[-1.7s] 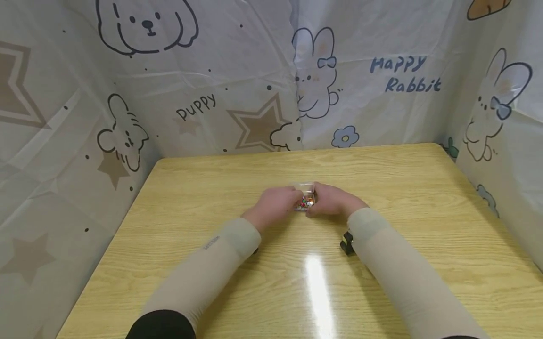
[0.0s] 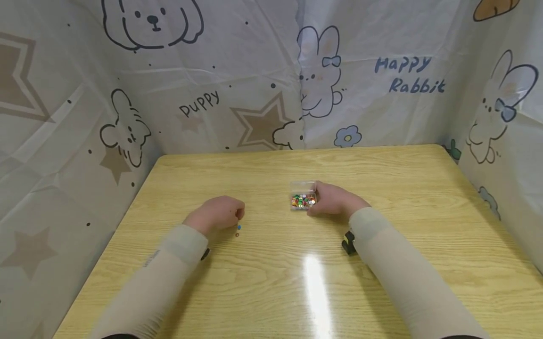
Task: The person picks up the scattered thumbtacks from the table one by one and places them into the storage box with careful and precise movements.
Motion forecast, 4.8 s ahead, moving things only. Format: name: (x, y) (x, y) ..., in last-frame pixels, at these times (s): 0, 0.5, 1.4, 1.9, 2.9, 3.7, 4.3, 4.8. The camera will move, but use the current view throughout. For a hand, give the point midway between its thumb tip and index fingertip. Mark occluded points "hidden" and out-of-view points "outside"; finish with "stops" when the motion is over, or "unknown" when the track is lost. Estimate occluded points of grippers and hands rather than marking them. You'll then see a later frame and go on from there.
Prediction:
left hand: (232, 217) (253, 209) (289, 201) unknown

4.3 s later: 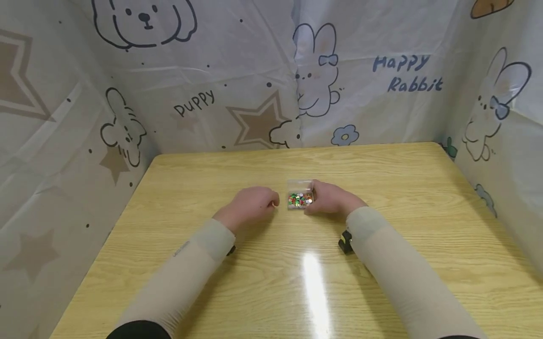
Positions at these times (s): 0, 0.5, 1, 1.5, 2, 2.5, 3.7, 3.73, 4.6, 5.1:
left hand: (269, 203) (241, 214) (230, 224) (246, 213) (273, 205) (284, 202) (231, 221) (230, 222) (265, 205) (284, 201)

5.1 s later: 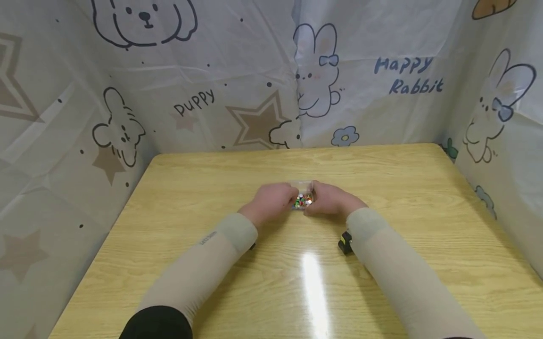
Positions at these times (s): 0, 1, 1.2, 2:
left hand: (285, 200) (239, 218) (232, 228) (280, 203)

